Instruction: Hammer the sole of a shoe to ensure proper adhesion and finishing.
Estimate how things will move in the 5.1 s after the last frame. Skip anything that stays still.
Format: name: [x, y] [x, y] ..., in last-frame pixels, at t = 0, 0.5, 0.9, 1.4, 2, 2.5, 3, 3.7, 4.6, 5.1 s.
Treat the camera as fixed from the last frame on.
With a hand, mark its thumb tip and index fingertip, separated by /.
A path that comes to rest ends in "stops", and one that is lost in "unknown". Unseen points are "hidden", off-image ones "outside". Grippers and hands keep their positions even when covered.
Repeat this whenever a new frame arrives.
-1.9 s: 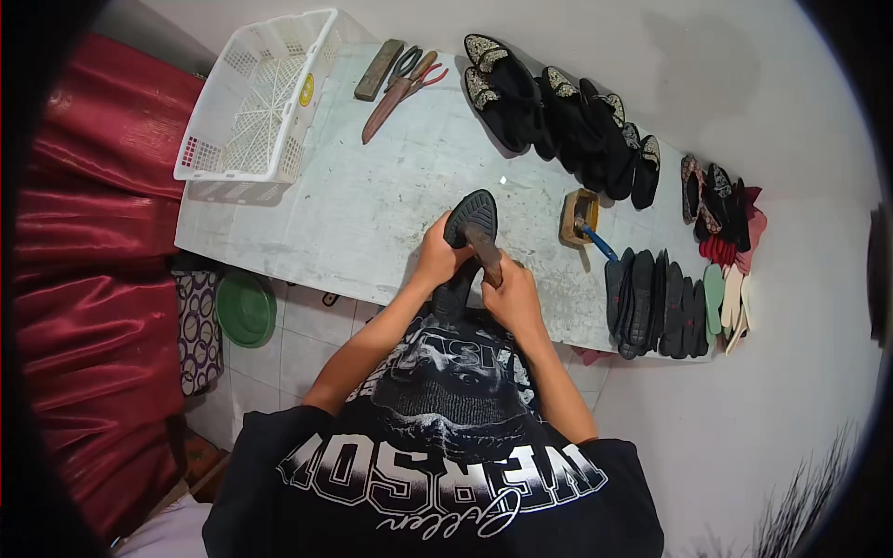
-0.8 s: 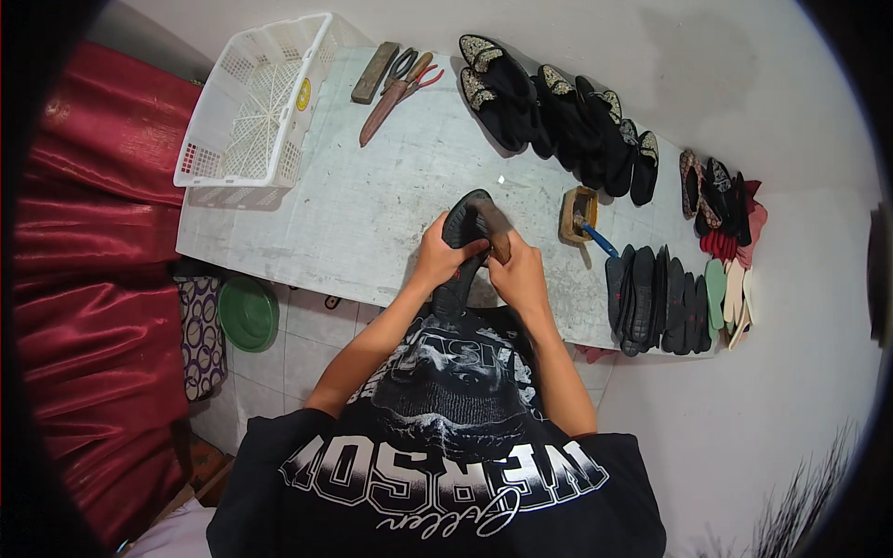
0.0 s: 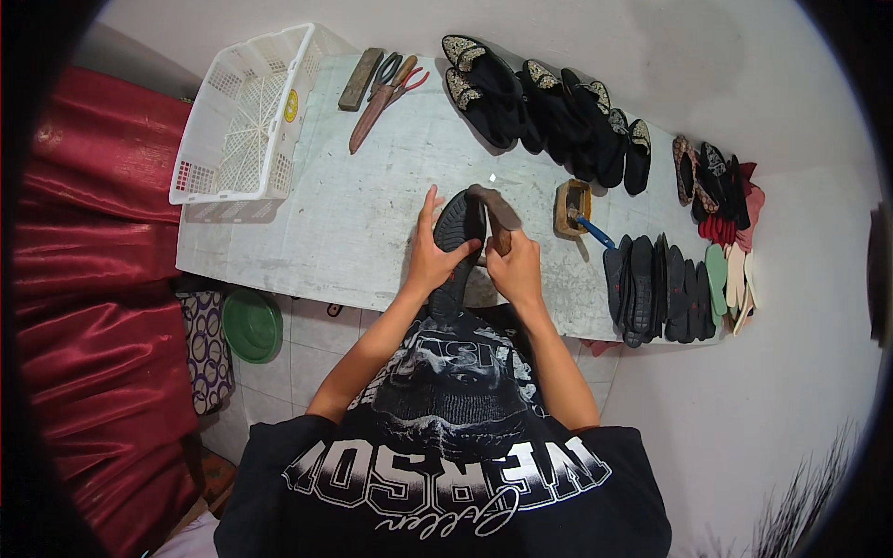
cobbler's hammer with wooden handle: [500, 225] [509, 245] [511, 269] [504, 235] [488, 253] [480, 270] [486, 237] [508, 237] [504, 269] [495, 273]
left hand: [478, 238]/[451, 199] [475, 240]/[463, 202] [455, 225]/[461, 203] [472, 247]/[461, 202] [478, 251]/[464, 200] [482, 254]/[463, 200] [482, 255]/[460, 193] [481, 252]/[459, 195] [480, 253]/[460, 194] [486, 258]/[460, 193]
right hand: [491, 246]/[492, 227] [498, 268]/[501, 258] [498, 281]/[500, 265] [496, 258]/[498, 241] [487, 273]/[494, 263] [485, 285]/[488, 273] [486, 261]/[492, 248] [495, 260]/[497, 241] [497, 287]/[497, 276] [491, 290]/[496, 278]

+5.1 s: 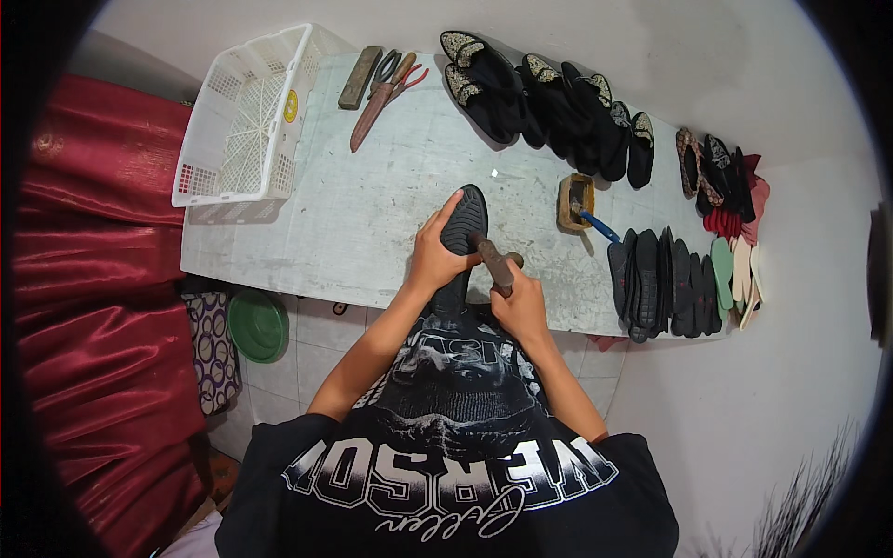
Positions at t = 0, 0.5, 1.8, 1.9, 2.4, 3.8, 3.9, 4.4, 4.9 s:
cobbler's hammer with wooden handle: [498, 269] [482, 261] [493, 216] [494, 222] [482, 266] [510, 219] [513, 224] [514, 255] [513, 272]
right hand: [495, 286]/[500, 274] [488, 280]/[489, 264] [491, 244]/[499, 231] [491, 245]/[499, 234] [487, 283]/[486, 257] [500, 245]/[503, 225] [499, 252]/[502, 234] [499, 274]/[507, 259] [501, 285]/[504, 271]

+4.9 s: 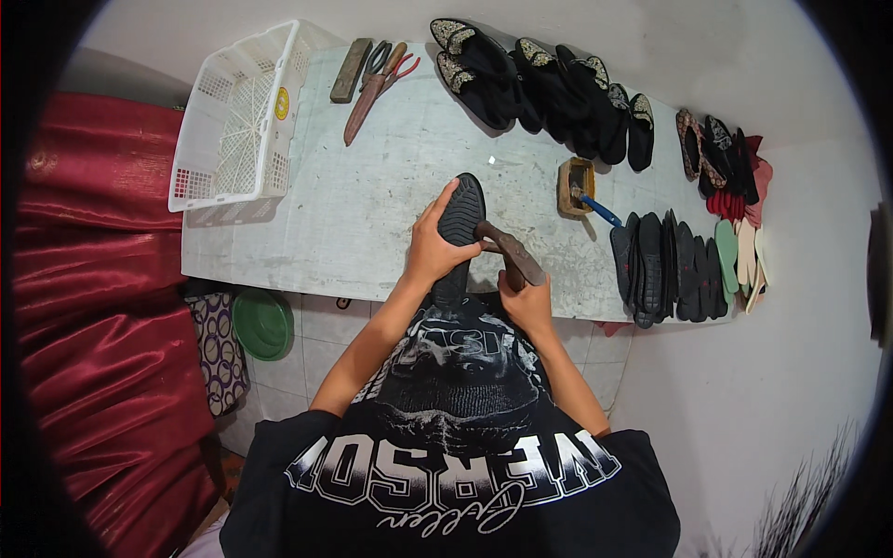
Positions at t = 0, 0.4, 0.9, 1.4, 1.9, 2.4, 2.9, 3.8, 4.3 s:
cobbler's hammer with wooden handle: [513, 261] [502, 258] [488, 234] [495, 194] [503, 227] [506, 248] [485, 206] [478, 256] [493, 232]
right hand: [502, 274]/[504, 259] [499, 275]/[501, 262] [493, 256]/[496, 242] [494, 223]/[499, 209] [496, 250]/[500, 232] [500, 269]/[501, 253] [485, 235]/[492, 224] [490, 276]/[484, 245] [496, 257]/[500, 244]

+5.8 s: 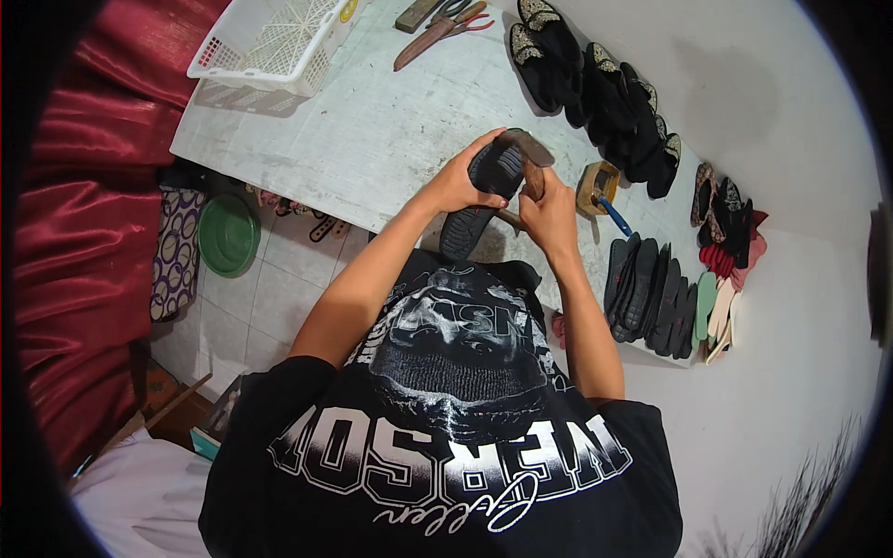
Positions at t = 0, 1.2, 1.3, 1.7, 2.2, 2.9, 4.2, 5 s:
cobbler's hammer with wooden handle: [532, 160] [507, 199] [508, 199] [508, 197] [496, 187] [511, 180] [483, 197] [491, 193]
right hand: [527, 194]/[529, 176] [521, 223]/[521, 203] [518, 222]/[522, 204] [522, 220]/[524, 201] [517, 212]/[520, 194] [520, 208]/[529, 189] [502, 225]/[506, 206] [509, 221]/[514, 204]

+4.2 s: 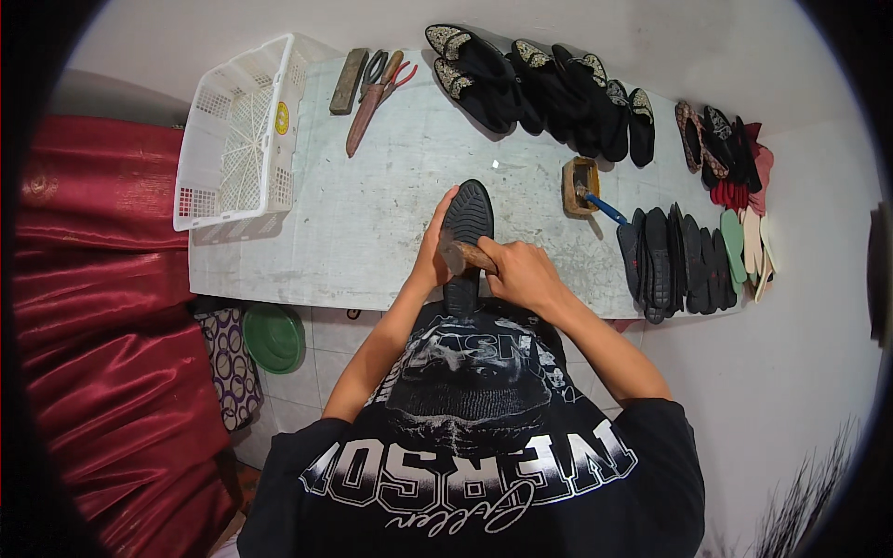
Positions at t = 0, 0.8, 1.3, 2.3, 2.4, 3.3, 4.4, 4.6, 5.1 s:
cobbler's hammer with wooden handle: [465, 254] [471, 247] [470, 240] [501, 205] [503, 206] [519, 235] [501, 226] [493, 232] [478, 249]
left hand: [483, 252]/[450, 186] [486, 262]/[455, 187] [485, 262]/[454, 187] [489, 257]/[458, 185] [488, 257]/[457, 187] [488, 257]/[455, 185] [487, 256]/[456, 184] [482, 246]/[445, 180] [481, 256]/[469, 189]
right hand: [492, 272]/[489, 254] [498, 266]/[495, 248] [494, 260]/[494, 242] [505, 235]/[507, 216] [506, 234]/[506, 214] [514, 263]/[517, 253] [503, 252]/[507, 236] [500, 258]/[504, 243] [494, 270]/[496, 256]

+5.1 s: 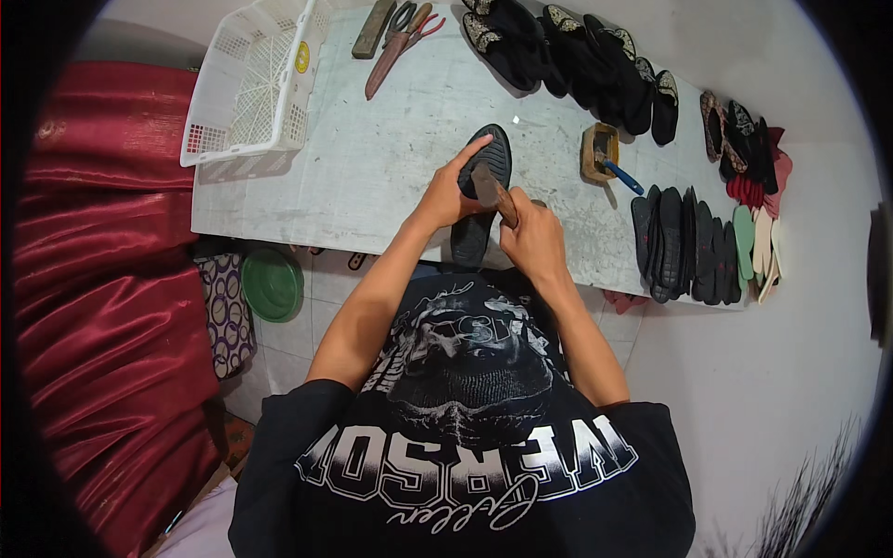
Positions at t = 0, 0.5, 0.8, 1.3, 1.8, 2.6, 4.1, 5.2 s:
black shoe with ribbed sole: [479, 197] [483, 193] [484, 197] [484, 197] [481, 195] [489, 172] [501, 144] [501, 142]
cobbler's hammer with wooden handle: [495, 197] [501, 216] [513, 207] [524, 178] [531, 198] [522, 209] [509, 236] [492, 228]
left hand: [496, 206]/[492, 136] [500, 208]/[495, 139] [507, 210]/[499, 140] [507, 208]/[496, 137] [495, 195]/[490, 136] [500, 160]/[502, 109] [513, 129]/[504, 70] [515, 132]/[507, 72]
right hand: [509, 221]/[512, 206] [508, 236]/[505, 218] [506, 226]/[515, 216] [514, 201]/[524, 191] [520, 220]/[526, 207] [513, 231]/[521, 222] [504, 256]/[512, 246] [497, 253]/[503, 240]

